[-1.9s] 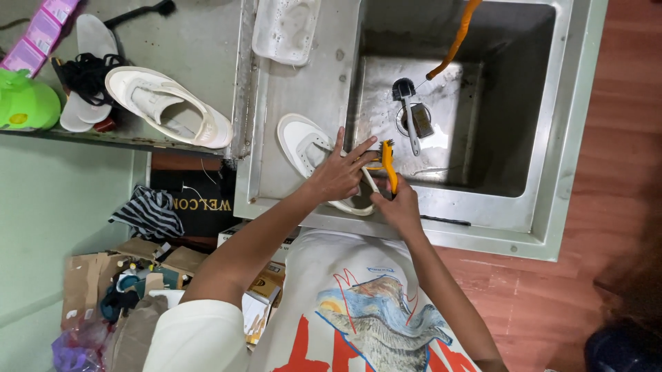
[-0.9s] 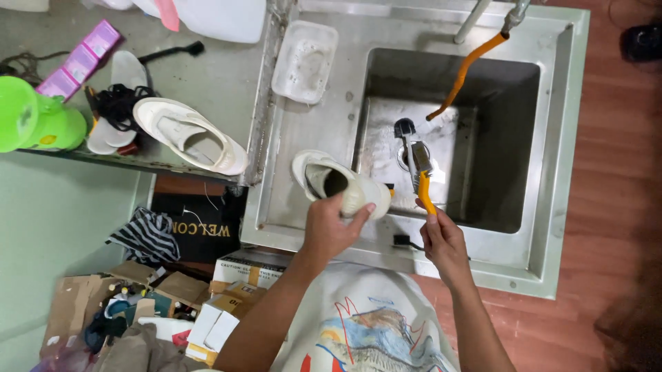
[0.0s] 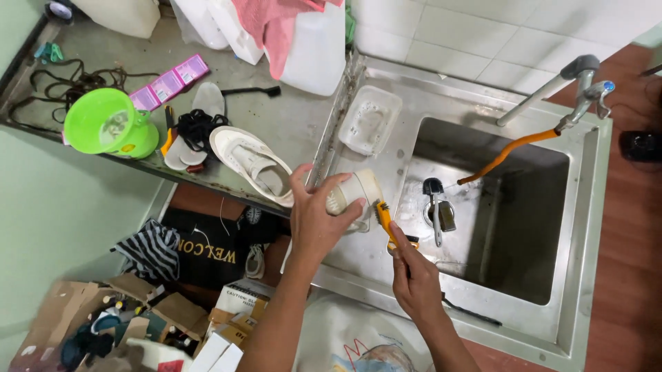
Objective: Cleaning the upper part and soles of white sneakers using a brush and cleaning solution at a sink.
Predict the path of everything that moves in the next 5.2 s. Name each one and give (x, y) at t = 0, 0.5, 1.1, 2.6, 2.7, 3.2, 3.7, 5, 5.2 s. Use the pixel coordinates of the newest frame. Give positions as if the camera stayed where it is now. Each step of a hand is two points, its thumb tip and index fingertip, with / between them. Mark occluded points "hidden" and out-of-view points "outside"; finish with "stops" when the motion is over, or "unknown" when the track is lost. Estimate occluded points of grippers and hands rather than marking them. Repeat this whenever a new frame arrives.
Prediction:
white Nike sneaker: (352, 196) (351, 184) (345, 180) (351, 218) (350, 216) (359, 203) (392, 214) (404, 227) (403, 227)
long-handled orange brush: (393, 236) (381, 238) (374, 208) (380, 129) (377, 137) (417, 158) (473, 230) (490, 217) (479, 220)
left hand: (362, 203)/(349, 180) (349, 210)/(350, 138) (349, 201)/(347, 146) (353, 241)/(356, 194) (365, 243)/(354, 194) (363, 219)/(362, 183) (410, 224)/(407, 199) (421, 243)/(426, 219) (415, 248)/(425, 222)
right hand: (400, 255)/(395, 226) (379, 246)/(377, 228) (375, 219)/(371, 198) (382, 138)/(384, 133) (379, 142)/(381, 139) (416, 161)/(421, 162) (455, 219)/(468, 234) (464, 208)/(485, 226) (461, 216)/(479, 231)

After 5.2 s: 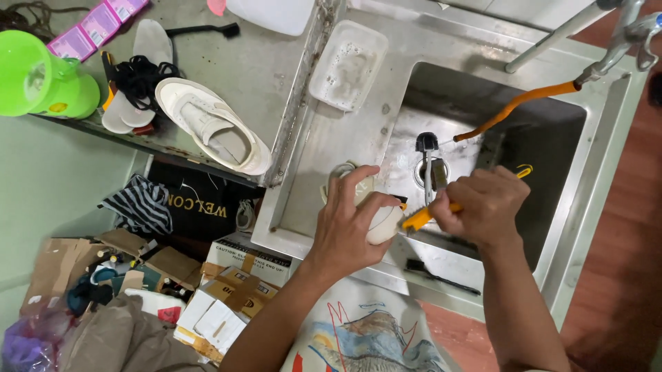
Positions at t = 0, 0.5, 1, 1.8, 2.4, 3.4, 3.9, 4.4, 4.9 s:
white Nike sneaker: (370, 209) (363, 218) (351, 221) (346, 222) (343, 221) (337, 225) (353, 218) (383, 207) (397, 201)
long-handled orange brush: (462, 199) (436, 202) (409, 217) (395, 214) (392, 199) (380, 217) (411, 227) (459, 229) (481, 231)
left hand: (383, 231)/(395, 204) (368, 238)/(381, 216) (358, 247)/(367, 201) (349, 250)/(349, 202) (348, 255)/(338, 202) (346, 261)/(318, 215) (364, 260)/(363, 190) (399, 246)/(387, 177) (427, 241)/(411, 169)
right hand: (440, 195)/(461, 211) (416, 196)/(434, 212) (389, 211)/(411, 227) (378, 201)/(401, 222) (372, 194)/(393, 211) (368, 205)/(385, 225) (387, 214)/(408, 238) (429, 218)/(448, 243) (451, 214)/(469, 242)

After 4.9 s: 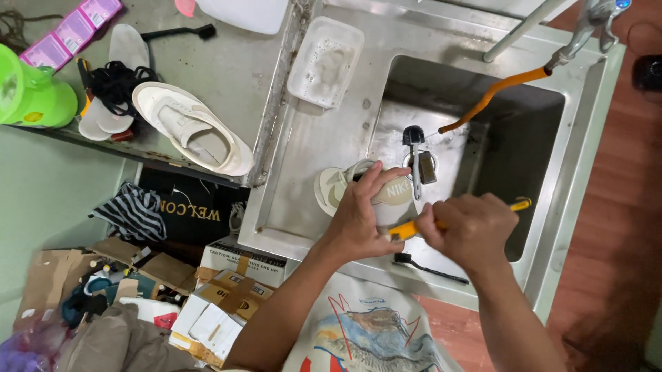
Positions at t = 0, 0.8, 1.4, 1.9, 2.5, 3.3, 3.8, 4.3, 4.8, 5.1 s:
white Nike sneaker: (370, 194) (376, 191) (371, 192) (363, 200) (357, 207) (349, 220) (354, 216) (353, 216) (348, 216) (345, 220)
long-handled orange brush: (455, 220) (478, 195) (465, 202) (449, 214) (442, 206) (433, 199) (428, 190) (424, 193) stops
left hand: (403, 232)/(380, 161) (420, 230)/(406, 156) (410, 235)/(386, 154) (392, 243)/(362, 162) (381, 252)/(356, 180) (368, 274)/(365, 213) (373, 270)/(372, 224) (371, 270)/(370, 228) (369, 269)/(368, 229) (364, 269)/(355, 241)
right hand: (425, 205)/(445, 231) (453, 179)/(466, 201) (437, 187)/(452, 213) (421, 202)/(437, 225) (410, 198)/(430, 218) (416, 186)/(436, 210) (394, 188)/(417, 196) (395, 193)/(419, 202) stops

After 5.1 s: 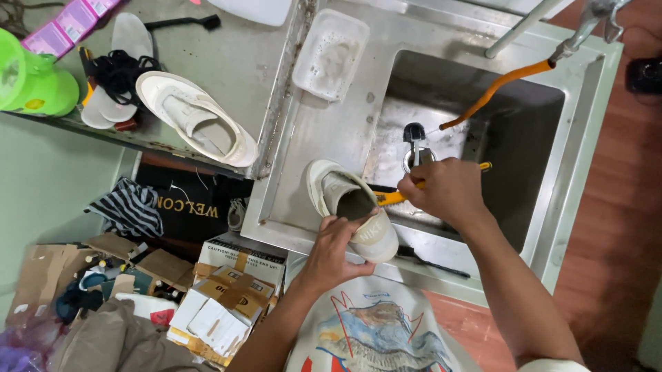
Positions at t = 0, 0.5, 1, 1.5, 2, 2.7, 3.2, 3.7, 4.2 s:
white Nike sneaker: (352, 209) (349, 210) (352, 211) (369, 193) (367, 191) (356, 192) (350, 201) stops
long-handled orange brush: (432, 183) (421, 188) (430, 190) (478, 164) (469, 163) (429, 175) (424, 184) (404, 199) (410, 198)
left hand: (371, 258)/(363, 230) (369, 264)/(356, 238) (371, 264)/(369, 228) (400, 241)/(401, 198) (398, 240)/(398, 194) (380, 243)/(375, 203) (377, 248)/(354, 209) (358, 207)/(345, 228) (358, 205)/(351, 221)
right hand: (403, 181)/(424, 194) (396, 183)/(412, 197) (403, 181)/(417, 195) (450, 150)/(458, 168) (442, 154)/(451, 166) (407, 166)/(416, 178) (444, 173)/(412, 175) (367, 245)/(392, 207) (369, 242)/(391, 201)

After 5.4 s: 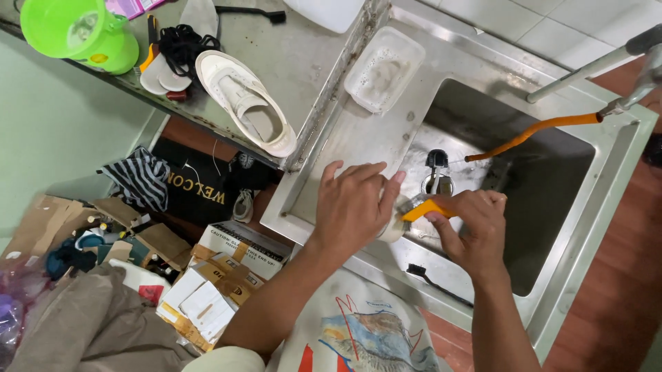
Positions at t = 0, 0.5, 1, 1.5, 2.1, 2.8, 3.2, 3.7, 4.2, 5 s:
white Nike sneaker: (385, 219) (380, 193) (386, 196) (387, 199) (395, 206) (398, 209) (397, 212) (392, 215) (383, 230) (336, 226)
long-handled orange brush: (450, 206) (467, 207) (476, 180) (468, 196) (491, 196) (487, 216) (508, 208) (471, 217) (448, 226) (383, 252)
left hand: (401, 179)/(386, 189) (409, 136)/(383, 170) (410, 138)/(383, 169) (419, 144)/(391, 172) (431, 153)/(406, 175) (434, 160)/(410, 179) (424, 157)/(405, 181) (410, 169)/(393, 187) (398, 192)/(381, 214) (330, 210)/(325, 217)
right hand: (425, 214)/(430, 201) (429, 212)/(432, 214) (441, 190)/(462, 192) (428, 215)/(445, 212) (451, 206)/(464, 201) (443, 224)/(450, 225) (469, 209)/(483, 216) (434, 224)/(441, 219) (413, 238)/(421, 234) (360, 257)/(368, 250)

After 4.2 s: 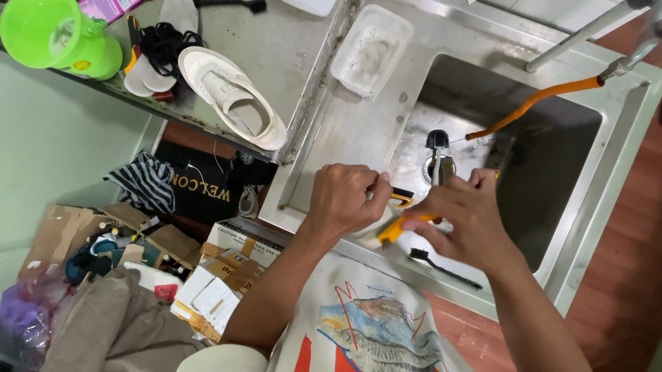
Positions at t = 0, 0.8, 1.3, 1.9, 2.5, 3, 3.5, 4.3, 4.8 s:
white Nike sneaker: (370, 217) (322, 216) (308, 226) (311, 224) (300, 222) (294, 218) (295, 217) (294, 215) (293, 212)
long-handled orange brush: (437, 208) (376, 239) (348, 276) (344, 269) (340, 234) (343, 224) (348, 227) (350, 221) (361, 202)
left hand: (382, 177)/(368, 200) (315, 200)/(311, 207) (300, 217)/(288, 234) (295, 224)/(281, 235) (276, 219)/(261, 228) (263, 212)/(248, 223) (264, 213)/(246, 223) (261, 211)/(242, 219) (261, 207)/(241, 216)
right hand: (401, 223)/(410, 218) (353, 245)/(360, 237) (325, 276)/(335, 272) (324, 267)/(334, 268) (325, 235)/(331, 233) (325, 223)/(330, 223) (333, 225)/(339, 225) (325, 222)/(335, 223) (337, 208)/(341, 209)

